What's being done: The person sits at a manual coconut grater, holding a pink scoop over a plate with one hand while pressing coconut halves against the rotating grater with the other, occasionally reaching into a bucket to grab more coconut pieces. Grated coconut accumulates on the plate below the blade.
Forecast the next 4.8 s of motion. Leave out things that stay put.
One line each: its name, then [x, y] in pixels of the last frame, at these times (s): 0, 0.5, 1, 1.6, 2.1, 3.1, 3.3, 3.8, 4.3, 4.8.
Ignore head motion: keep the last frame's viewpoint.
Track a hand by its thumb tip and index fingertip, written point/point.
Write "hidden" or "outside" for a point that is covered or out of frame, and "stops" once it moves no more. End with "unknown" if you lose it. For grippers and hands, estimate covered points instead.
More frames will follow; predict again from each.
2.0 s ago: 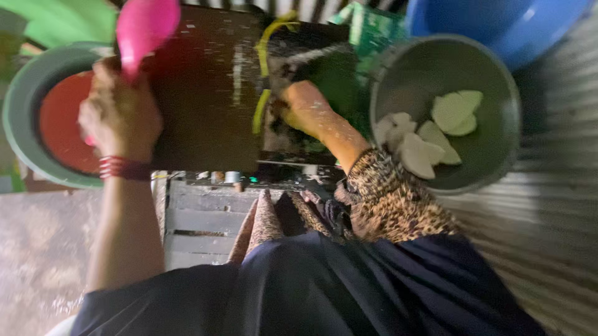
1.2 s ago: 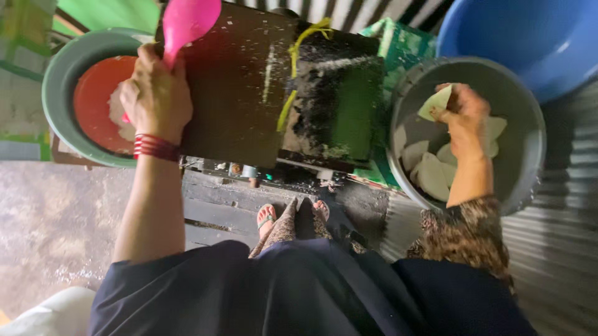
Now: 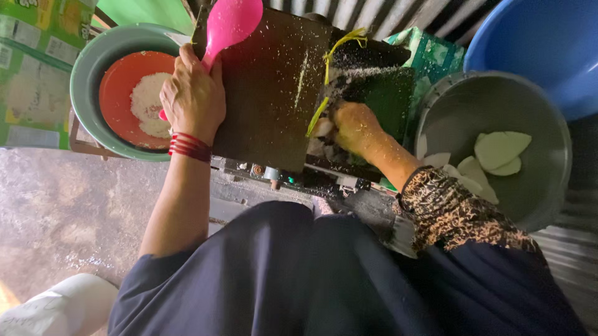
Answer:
pink plastic scoop: [229, 28] [226, 27] [227, 26] [227, 29] [228, 28] [205, 24] [208, 23] [221, 22] [229, 27] [232, 27]
white coconut wedge: [324, 126] [328, 145] [330, 132] [317, 127] [319, 126] hidden hidden hidden hidden hidden
white coconut wedge: [436, 161] [436, 161] [436, 161] [436, 161] [436, 161] [436, 161] [432, 168] [349, 104] [334, 105] [329, 106]
left hand: [218, 60]/[190, 53] [216, 55]/[186, 47] [216, 58]/[187, 48] [216, 57]/[186, 47] [217, 56]/[187, 49] [195, 64]/[176, 58] [199, 59]/[178, 52] [211, 51]/[184, 46] [217, 58]/[189, 52] [218, 60]/[190, 55]
right hand: [336, 132]/[339, 125] [335, 150]/[350, 150] [335, 138]/[347, 134] [323, 133]/[325, 125] [334, 132]/[337, 128] [432, 153]/[430, 137] [433, 153]/[434, 144] [361, 113]/[350, 103] [352, 113]/[346, 103] [343, 119]/[339, 110]

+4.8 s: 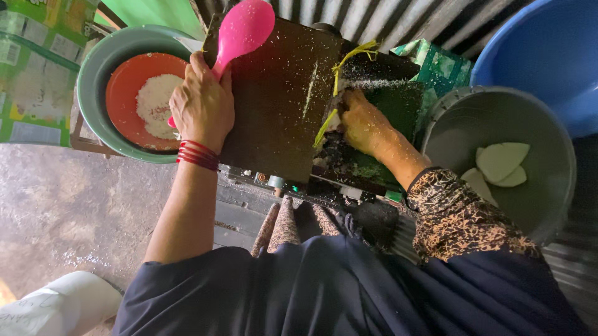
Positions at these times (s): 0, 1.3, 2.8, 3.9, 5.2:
pink plastic scoop: [242, 35] [243, 37] [241, 36] [229, 28] [239, 33]
white coconut slice: hidden hidden hidden [481, 131] [333, 127]
left hand: [227, 66]/[200, 60] [229, 68]/[199, 57] [227, 63]/[199, 55] [216, 62]/[193, 55] [225, 62]/[197, 56]
right hand: [348, 127]/[344, 118] [337, 128]/[332, 111] [335, 133]/[324, 128] [480, 126]/[489, 110] [340, 135]/[327, 121]

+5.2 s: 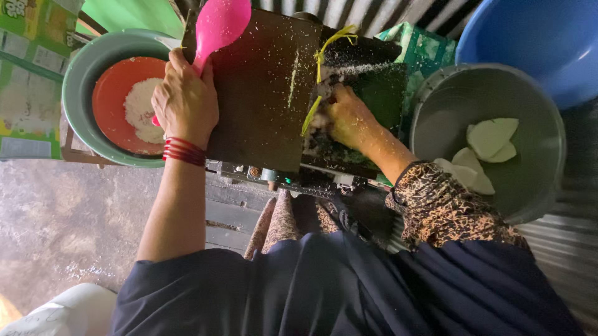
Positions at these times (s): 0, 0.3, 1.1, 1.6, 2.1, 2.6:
right hand: [330, 125]/[317, 112] [342, 121]/[341, 114] [325, 132]/[332, 124] [331, 120]/[322, 113] [332, 126]/[332, 125] [323, 127]/[320, 125]

